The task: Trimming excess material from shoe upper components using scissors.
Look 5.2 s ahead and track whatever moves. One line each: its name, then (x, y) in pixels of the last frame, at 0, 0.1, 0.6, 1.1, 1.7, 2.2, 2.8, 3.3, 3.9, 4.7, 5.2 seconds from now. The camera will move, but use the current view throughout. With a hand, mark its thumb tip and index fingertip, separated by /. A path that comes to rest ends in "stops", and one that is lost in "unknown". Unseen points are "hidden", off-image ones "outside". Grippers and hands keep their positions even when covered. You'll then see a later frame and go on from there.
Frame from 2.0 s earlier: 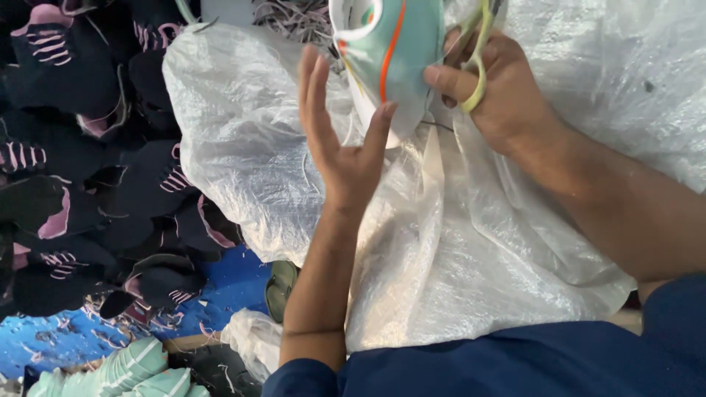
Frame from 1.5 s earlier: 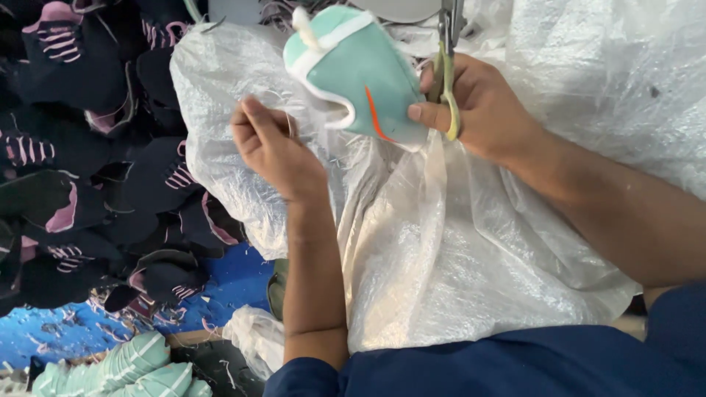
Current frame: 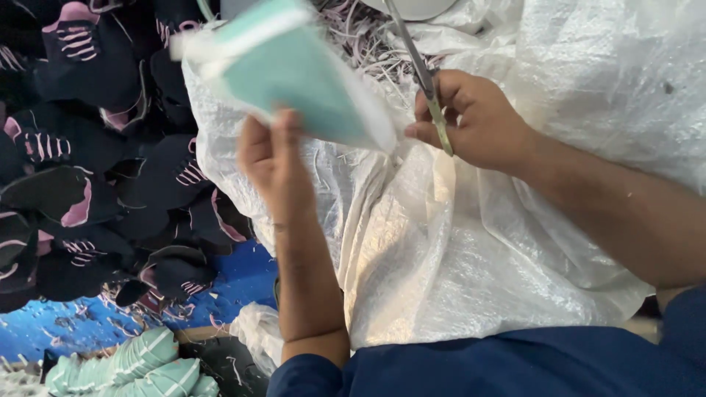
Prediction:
scissors with yellow-green handles: (426, 79) (424, 81) (396, 141) (404, 135) (402, 114) (405, 114) (431, 69) (548, 43) (514, 49) (475, 51) (475, 49)
white and mint shoe upper: (289, 77) (260, 69) (292, 84) (248, 76) (337, 91) (251, 75) (301, 65) (420, 67) (397, 102) (386, 115) (387, 117)
left hand: (299, 113)/(294, 112) (240, 124)/(247, 114) (265, 146)/(253, 121) (271, 144)/(260, 133) (294, 112)/(309, 82) (324, 122)/(317, 115) (348, 137)/(345, 119) (357, 149)/(364, 140) (278, 98)/(294, 97) (227, 99)/(235, 94) (288, 104)/(286, 97)
right hand: (411, 139)/(423, 119) (414, 138)/(427, 119) (419, 206)/(432, 156) (419, 198)/(443, 151) (414, 154)/(443, 138) (411, 174)/(437, 127) (419, 131)/(443, 113) (490, 48)/(467, 10) (466, 94)/(426, 52) (439, 129)/(424, 108) (439, 120)/(424, 95)

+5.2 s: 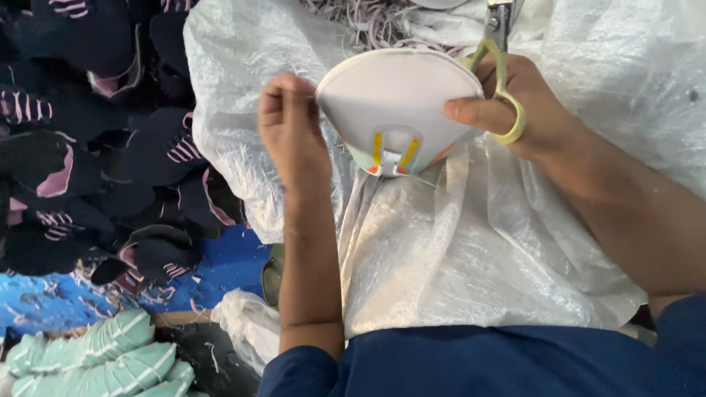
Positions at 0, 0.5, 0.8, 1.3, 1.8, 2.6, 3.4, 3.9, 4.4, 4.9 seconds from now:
scissors with yellow-green handles: (498, 44) (545, 58) (424, 162) (471, 41) (468, 61) (441, 49) (453, 69) (461, 64) (467, 69) (446, 81)
white and mint shoe upper: (399, 108) (406, 85) (383, 100) (336, 78) (360, 102) (286, 105) (279, 114) (300, 114) (313, 117) (327, 78)
left hand: (296, 87)/(294, 80) (310, 133)/(377, 99) (337, 138)/(368, 123) (338, 143)/(350, 113) (300, 161)/(333, 92) (183, 172)/(225, 84) (155, 173)/(211, 87) (166, 174)/(236, 95) (177, 194)/(246, 105) (302, 182)/(283, 82)
right hand: (454, 114)/(438, 88) (489, 130)/(466, 94) (438, 191)/(412, 151) (449, 98)/(446, 79) (432, 105)/(428, 82) (433, 131)/(465, 78) (446, 136)/(479, 89) (453, 113)/(498, 97) (451, 124)/(499, 87) (437, 137)/(479, 94)

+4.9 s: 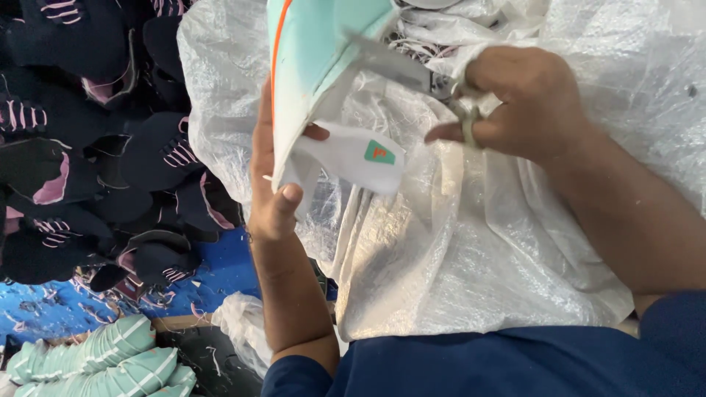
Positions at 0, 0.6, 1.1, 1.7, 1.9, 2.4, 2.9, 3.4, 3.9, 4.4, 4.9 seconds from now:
scissors with yellow-green handles: (441, 86) (503, 57) (607, 22) outside (490, 16) (456, 36) (449, 29) (434, 35) (436, 42) (479, 26) (419, 63)
white and mint shoe upper: (322, 83) (331, 83) (265, 38) hidden hidden hidden hidden hidden hidden hidden hidden
white and mint shoe upper: (432, 3) (432, 3) (432, 3) outside outside outside outside outside (306, 25) (286, 52) (343, 80)
left hand: (297, 189)/(277, 87) (270, 150)/(254, 109) (211, 74)/(190, 10) outside outside (372, 0)/outside outside (347, 53)/(354, 39) (282, 93)/(287, 62) (327, 122)/(323, 90) (350, 113)/(330, 82)
right hand: (432, 142)/(474, 99) (461, 99)/(502, 90) outside/(570, 34) (516, 23)/(503, 54) (485, 61)/(458, 92) (436, 72)/(425, 99) (450, 42)/(433, 83) (430, 66)/(427, 88) (449, 56)/(432, 101) (456, 51)/(453, 64) (410, 112)/(434, 90)

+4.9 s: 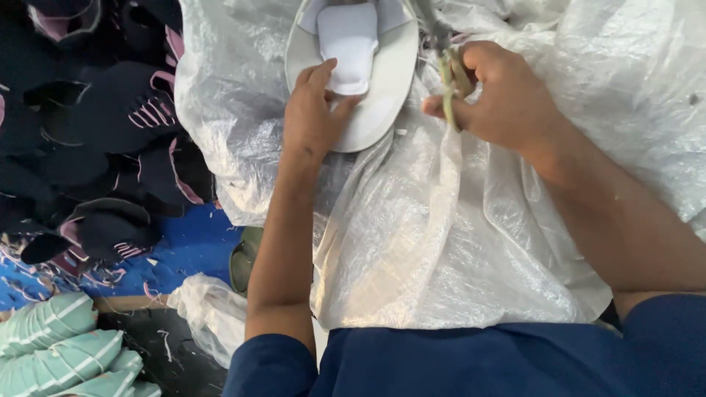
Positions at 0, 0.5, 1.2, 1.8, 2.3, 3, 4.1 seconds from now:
scissors with yellow-green handles: (443, 50) (418, 101) (412, 105) (410, 99) (413, 82) (413, 90) (433, 49)
left hand: (356, 97)/(337, 63) (349, 62)/(342, 64) (312, 43)/(310, 43) (335, 64)/(334, 61) (354, 78)/(343, 67) (305, 59)/(302, 52) (278, 31)/(298, 56)
right hand: (429, 99)/(453, 80) (436, 146)/(473, 118) (427, 155)/(462, 120) (429, 146)/(461, 114) (427, 129)/(461, 106) (432, 130)/(457, 114) (431, 91)/(458, 89)

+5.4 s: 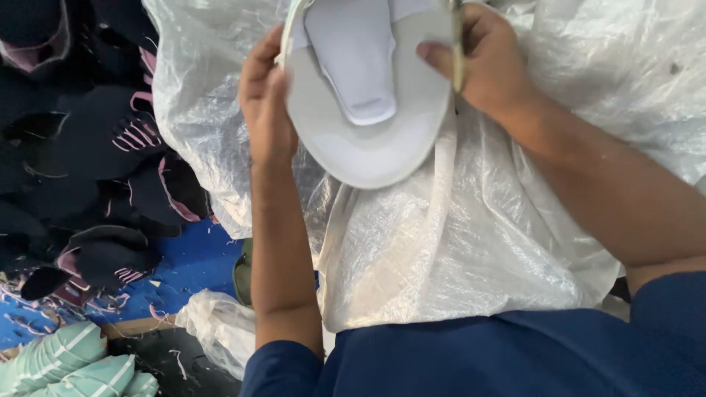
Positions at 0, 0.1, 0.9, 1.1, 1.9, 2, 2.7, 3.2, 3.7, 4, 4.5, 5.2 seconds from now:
scissors with yellow-green handles: (457, 39) (486, 36) (384, 78) (380, 79) (389, 80) (390, 77) (405, 59) (391, 100) (395, 72) (398, 75) (406, 53) (410, 52)
white and mint shoe upper: (370, 77) (381, 91) (253, 156) (311, 153) (332, 161) (317, 172) (384, 194) (184, 120) (201, 119) (219, 111) (179, 91) (243, 81)
left hand: (279, 62)/(277, 29) (257, 77)/(273, 47) (279, 102)/(303, 52) (295, 104)/(316, 60) (346, 119)/(356, 96) (354, 114)/(363, 92) (343, 95)/(317, 54) (333, 96)/(322, 56) (315, 147)/(317, 118) (307, 154)/(315, 125) (319, 109)/(341, 75) (321, 102)/(348, 76)
right hand: (416, 58)/(437, 33) (431, 48)/(428, 31) (398, 128)/(423, 83) (408, 114)/(422, 80) (408, 110)/(428, 95) (404, 109)/(431, 98) (397, 108)/(410, 102) (404, 163)/(430, 118) (401, 123)/(428, 114) (403, 129)/(437, 100) (402, 110)/(436, 98) (404, 105)/(438, 96)

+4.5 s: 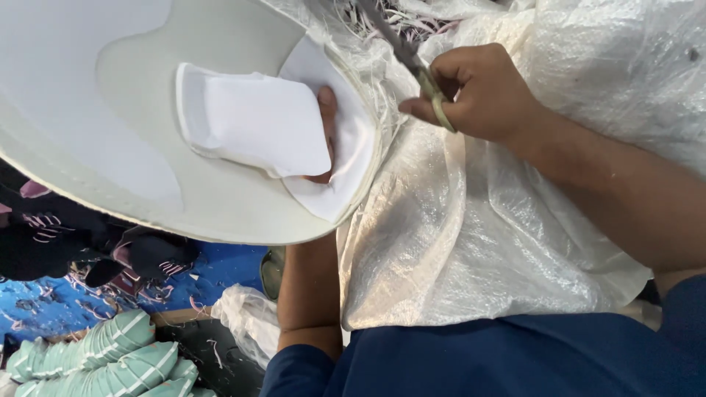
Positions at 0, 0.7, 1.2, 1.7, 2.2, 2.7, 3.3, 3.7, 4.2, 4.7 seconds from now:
scissors with yellow-green handles: (408, 57) (414, 55) (412, 66) (483, 29) (455, 41) (430, 45) (421, 52) (422, 51) (453, 49) (441, 52)
white and mint shoe upper: (193, 110) (251, 96) (258, 73) (331, 66) (349, 110) (353, 115) (351, 118) (349, 114) (346, 108) (293, 64)
left hand: (323, 119)/(344, 84) (325, 112)/(351, 85) (312, 103)/(317, 82) (332, 112)/(300, 91) (273, 150)/(256, 92) (367, 151)/(337, 75) (340, 89)/(333, 87) (434, 136)/(383, 73) (448, 191)/(446, 151) (300, 81)/(315, 61)
right hand: (406, 115)/(442, 100) (410, 108)/(445, 98) (409, 114)/(436, 98) (438, 45)/(451, 33) (432, 57)/(437, 54) (422, 84)/(435, 78) (421, 86)/(428, 77) (425, 89)/(434, 80) (427, 66)/(439, 79) (422, 79)/(430, 69)

